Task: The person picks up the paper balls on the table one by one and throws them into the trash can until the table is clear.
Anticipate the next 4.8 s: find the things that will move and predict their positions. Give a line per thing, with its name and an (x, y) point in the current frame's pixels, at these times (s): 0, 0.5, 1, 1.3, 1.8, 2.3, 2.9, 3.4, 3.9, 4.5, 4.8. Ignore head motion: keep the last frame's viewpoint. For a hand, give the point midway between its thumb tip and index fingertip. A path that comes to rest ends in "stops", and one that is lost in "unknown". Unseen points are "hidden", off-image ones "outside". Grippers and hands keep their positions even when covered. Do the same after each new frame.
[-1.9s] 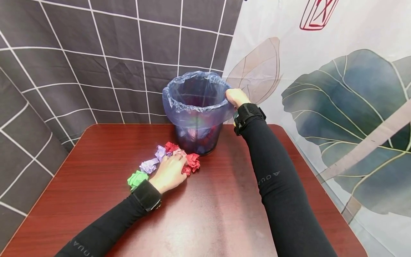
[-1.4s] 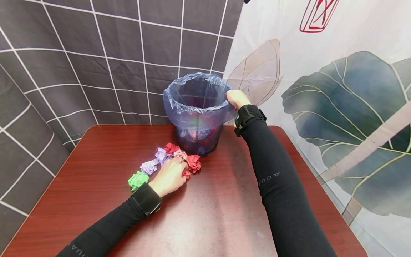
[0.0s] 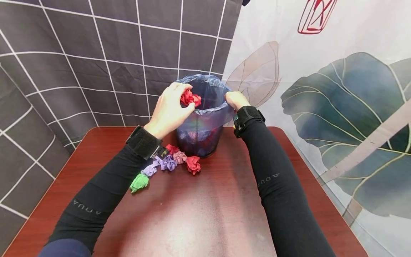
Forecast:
red paper ball: (193, 165) (193, 165) (193, 165) (195, 164) (195, 166) (199, 158) (206, 108) (209, 99) hidden hidden hidden
left hand: (195, 95) (190, 106) (195, 149) (200, 161) (197, 167) (204, 159) (211, 108) (214, 94) (206, 99) (184, 141) (177, 155)

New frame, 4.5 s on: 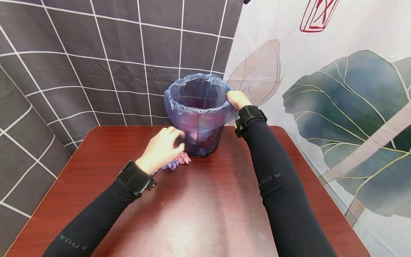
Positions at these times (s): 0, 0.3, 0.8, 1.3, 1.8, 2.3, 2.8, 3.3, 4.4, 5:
purple paper ball: (171, 164) (171, 164) (173, 163) (174, 164) (175, 165) (175, 162) (177, 149) (182, 104) hidden hidden
left hand: (185, 140) (178, 155) (175, 163) (176, 163) (175, 166) (175, 163) (178, 146) (183, 100) (179, 108) (156, 154)

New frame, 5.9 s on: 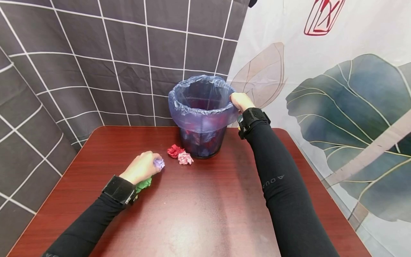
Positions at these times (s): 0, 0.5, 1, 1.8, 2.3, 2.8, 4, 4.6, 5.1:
pale lavender paper ball: (159, 164) (164, 149) (178, 122) (193, 101) hidden hidden hidden hidden hidden
green paper ball: (144, 184) (144, 184) (144, 184) (144, 184) (144, 184) (144, 184) (150, 179) (156, 163) (165, 125)
left hand: (162, 165) (170, 149) (183, 121) (195, 92) (182, 109) (164, 159) (154, 181) (162, 160) (172, 122)

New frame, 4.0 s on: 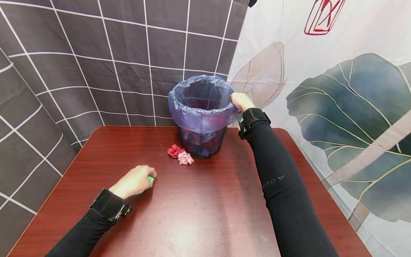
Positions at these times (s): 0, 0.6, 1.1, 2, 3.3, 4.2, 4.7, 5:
green paper ball: (150, 179) (156, 162) (166, 125) (190, 100) (211, 107) stops
dark red paper ball: (175, 151) (175, 151) (175, 151) (175, 151) (177, 149) (175, 152) (170, 139) (171, 126)
left hand: (154, 181) (162, 160) (172, 122) (192, 90) (180, 146) (177, 155) (174, 141) (176, 125)

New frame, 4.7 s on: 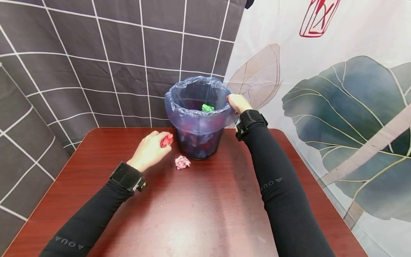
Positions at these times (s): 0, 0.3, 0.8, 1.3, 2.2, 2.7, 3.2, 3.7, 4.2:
dark red paper ball: (167, 141) (168, 128) (175, 99) (197, 111) hidden hidden hidden hidden hidden
pink paper ball: (182, 163) (182, 163) (182, 163) (182, 163) (182, 163) (185, 163) (186, 162) (191, 145) (193, 103)
left hand: (171, 142) (173, 127) (181, 97) (191, 99) (184, 151) (187, 162) (189, 162) (196, 143) (193, 102)

